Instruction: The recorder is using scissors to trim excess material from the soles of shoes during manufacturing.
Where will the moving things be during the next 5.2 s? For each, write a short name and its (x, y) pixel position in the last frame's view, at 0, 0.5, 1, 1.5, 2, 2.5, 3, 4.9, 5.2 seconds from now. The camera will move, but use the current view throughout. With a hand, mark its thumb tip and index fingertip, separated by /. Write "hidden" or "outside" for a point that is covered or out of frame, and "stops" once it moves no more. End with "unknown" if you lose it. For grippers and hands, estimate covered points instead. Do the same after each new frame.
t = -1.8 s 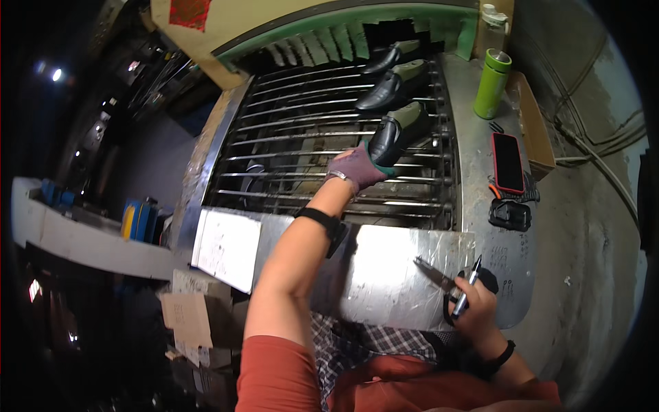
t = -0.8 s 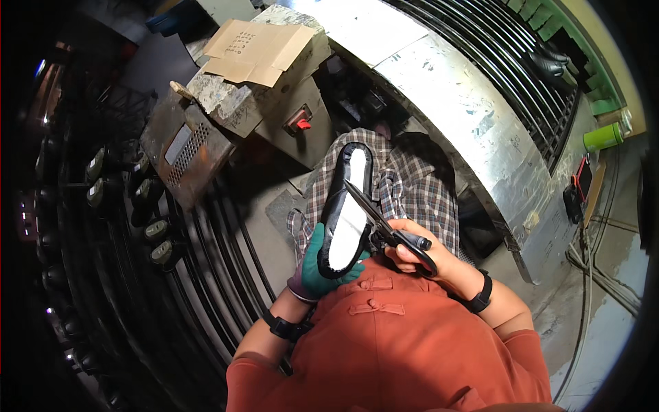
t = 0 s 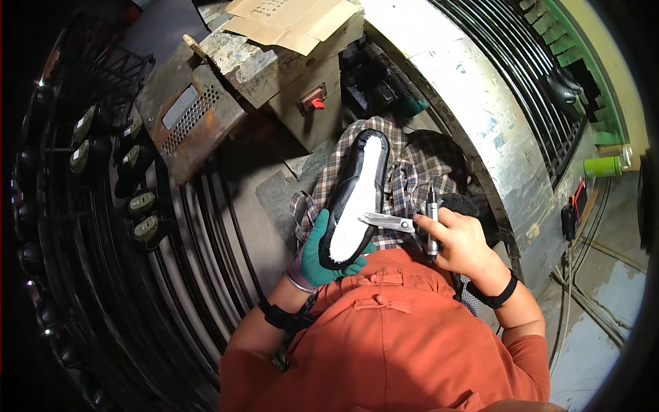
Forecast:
black leather shoe on green last: (355, 198) (357, 200) (358, 202) (356, 202) (359, 201) (358, 200) (378, 228) hidden hidden
black leather shoe on green last: (561, 94) (561, 94) (561, 94) (561, 94) (561, 94) (561, 94) (561, 94) (561, 94) (561, 110)
black-handled metal scissors: (404, 225) (394, 220) (394, 236) (412, 207) (395, 213) (420, 206) (408, 197) (522, 220) (515, 221)
silver marker pen: (432, 222) (416, 225) (426, 232) (430, 221) (422, 226) (442, 222) (424, 211) (527, 234) (522, 236)
left hand: (322, 212)/(366, 221) (323, 213)/(367, 225) (326, 211)/(370, 226) (320, 212)/(368, 221) (324, 213)/(364, 218) (327, 226)/(359, 225) (353, 231)/(339, 205) (509, 105)/(511, 65) (540, 117)/(553, 80)
right hand: (441, 243)/(419, 220) (407, 241)/(394, 214) (432, 253)/(410, 230) (413, 230)/(409, 204) (402, 236)/(390, 212) (424, 227)/(418, 198) (405, 216)/(403, 193) (515, 236)/(531, 224) (506, 237)/(525, 224)

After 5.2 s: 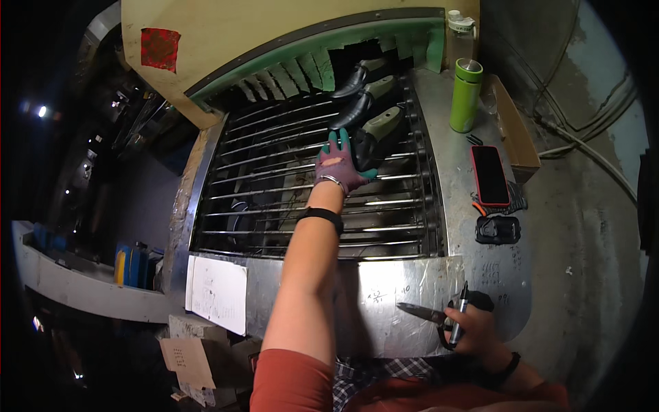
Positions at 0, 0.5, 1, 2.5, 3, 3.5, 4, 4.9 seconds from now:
black leather shoe on green last: (375, 138) (369, 236) (307, 411) outside outside outside outside outside
black-handled metal scissors: (438, 317) (446, 311) (369, 391) (344, 411) (345, 404) outside (340, 359) (333, 392)
silver marker pen: (459, 315) (464, 312) (384, 386) (354, 404) (358, 402) (356, 407) (351, 400) (343, 389)
left hand: (373, 178)/(338, 130) (361, 239)/(372, 234) outside/(326, 403) outside/(330, 408) outside/(326, 408) outside/(324, 407) outside outside
right hand: (443, 334)/(447, 311) (453, 325)/(455, 305) (378, 398)/(363, 384) (372, 407)/(344, 410) (363, 407)/(343, 403) (369, 410)/(344, 410) (352, 362)/(345, 368) (344, 401)/(334, 389)

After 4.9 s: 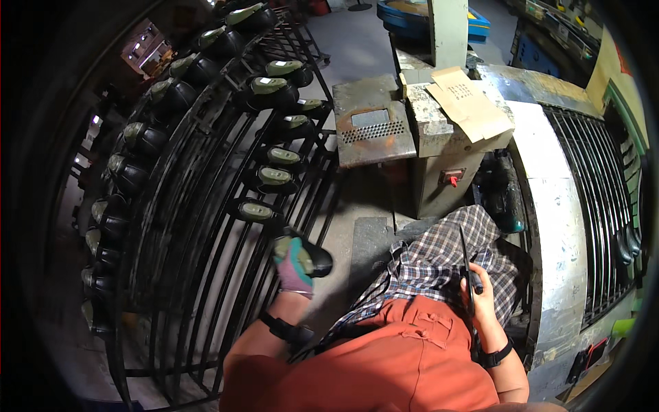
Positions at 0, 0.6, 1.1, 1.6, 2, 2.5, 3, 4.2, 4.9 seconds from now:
black leather shoe on green last: (305, 254) (252, 225) stops
black leather shoe on green last: (623, 247) (623, 247) (623, 247) (623, 247) (620, 261) (600, 263) (470, 262) (449, 258) (446, 257)
black-handled metal scissors: (467, 270) (498, 295) (557, 336) (543, 350) (539, 355) (546, 356) (498, 305) (467, 295) (466, 292)
silver marker pen: (476, 280) (503, 306) (554, 353) (540, 366) (536, 370) (545, 368) (507, 324) (486, 304) (484, 300)
left hand: (294, 240)/(291, 240) (264, 218)/(255, 213) (436, 181)/(436, 168) (599, 259)/(616, 229) (600, 260)/(614, 241) (587, 257)/(581, 258) (446, 252)/(459, 270) (424, 252)/(447, 267) (421, 250)/(445, 268)
right hand: (460, 283)/(466, 269) (486, 307)/(502, 291) (546, 348)/(561, 343) (531, 363)/(546, 358) (526, 366)/(542, 362) (537, 364)/(553, 358) (494, 326)/(508, 307) (483, 321)/(480, 297) (483, 320)/(478, 293)

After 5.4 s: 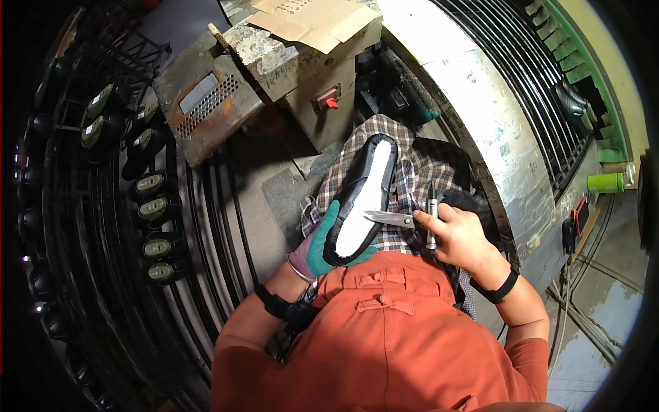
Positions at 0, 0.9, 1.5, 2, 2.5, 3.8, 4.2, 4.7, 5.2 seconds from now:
black leather shoe on green last: (361, 199) (364, 202) (370, 204) (372, 193) (348, 218) hidden hidden hidden hidden
black leather shoe on green last: (574, 106) (574, 106) (574, 106) (574, 106) (574, 106) (574, 106) (574, 106) (570, 121) (559, 124)
black-handled metal scissors: (405, 220) (391, 236) (402, 237) (453, 187) (386, 206) (496, 190) (531, 237) (520, 250) (531, 244)
silver marker pen: (431, 220) (414, 234) (429, 235) (464, 202) (407, 218) (509, 198) (535, 249) (526, 262) (537, 255)
left hand: (333, 203)/(368, 208) (336, 202)/(374, 211) (345, 204)/(378, 211) (351, 222)/(360, 212) (363, 207)/(357, 191) (229, 249)/(239, 248) (491, 106)/(489, 69) (551, 128)/(566, 98) (550, 141)/(538, 118)
right hand: (437, 240)/(419, 216) (419, 254)/(401, 230) (433, 258)/(415, 236) (448, 199)/(449, 181) (387, 232)/(385, 203) (497, 208)/(508, 186) (524, 252)/(538, 240) (512, 265)/(528, 252) (525, 255)/(539, 246)

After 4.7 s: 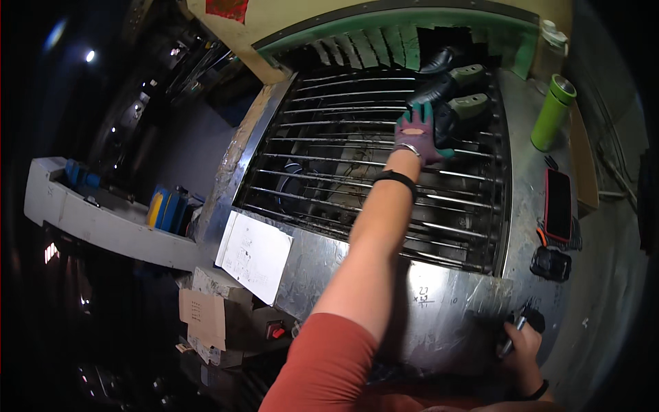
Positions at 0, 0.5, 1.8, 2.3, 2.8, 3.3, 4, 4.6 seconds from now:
black leather shoe on green last: (453, 115) (423, 190) (307, 407) (308, 404) (310, 402) (305, 407) (323, 398) (305, 406)
black-handled metal scissors: (498, 330) (501, 324) (330, 406) (351, 400) (353, 402) (352, 405) outside (363, 372)
silver marker pen: (513, 334) (517, 326) (345, 410) (366, 398) (364, 402) (364, 401) (366, 408) (377, 379)
left hand: (446, 155)/(424, 102) (428, 228)/(408, 199) (310, 405)/(330, 397) (307, 402)/(331, 394) (308, 403)/(335, 393) (303, 406)/(331, 395) (317, 405)/(340, 389) outside/(325, 400)
right hand: (498, 346)/(506, 328) (501, 337)/(511, 318) outside/(331, 405) (384, 405)/(354, 399) outside/(352, 400) (380, 409)/(352, 403) outside (371, 384)/(361, 369)

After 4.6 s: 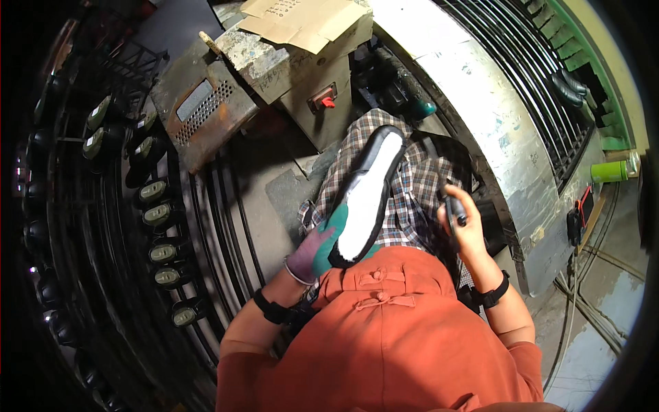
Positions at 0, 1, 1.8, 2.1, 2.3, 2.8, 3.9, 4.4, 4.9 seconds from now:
black leather shoe on green last: (366, 196) (230, 296) hidden hidden hidden hidden hidden (198, 324) (198, 324)
black leather shoe on green last: (566, 90) (566, 90) (566, 90) (566, 90) (566, 90) (574, 108) (419, 176) (378, 200) (374, 197)
black-handled metal scissors: (445, 192) (383, 178) (449, 193) (514, 198) (531, 232) (519, 238) (489, 233) (419, 217) (424, 218)
silver marker pen: (456, 208) (398, 183) (463, 200) (524, 208) (537, 242) (526, 256) (498, 240) (440, 232) (445, 234)
left hand: (337, 220)/(359, 208) (231, 288)/(228, 289) (187, 303)/(183, 322) (290, 197)/(269, 163) (469, 122)/(481, 78) (551, 111)/(563, 78) (369, 174)/(403, 199) (339, 198)/(382, 215) (338, 196)/(382, 206)
right hand: (443, 211)/(445, 187) (381, 193)/(378, 171) (445, 209)/(452, 184) (512, 218)/(522, 201) (525, 247)/(540, 233) (511, 256)/(529, 243) (479, 246)/(490, 219) (426, 241)/(412, 217) (429, 243)/(418, 219)

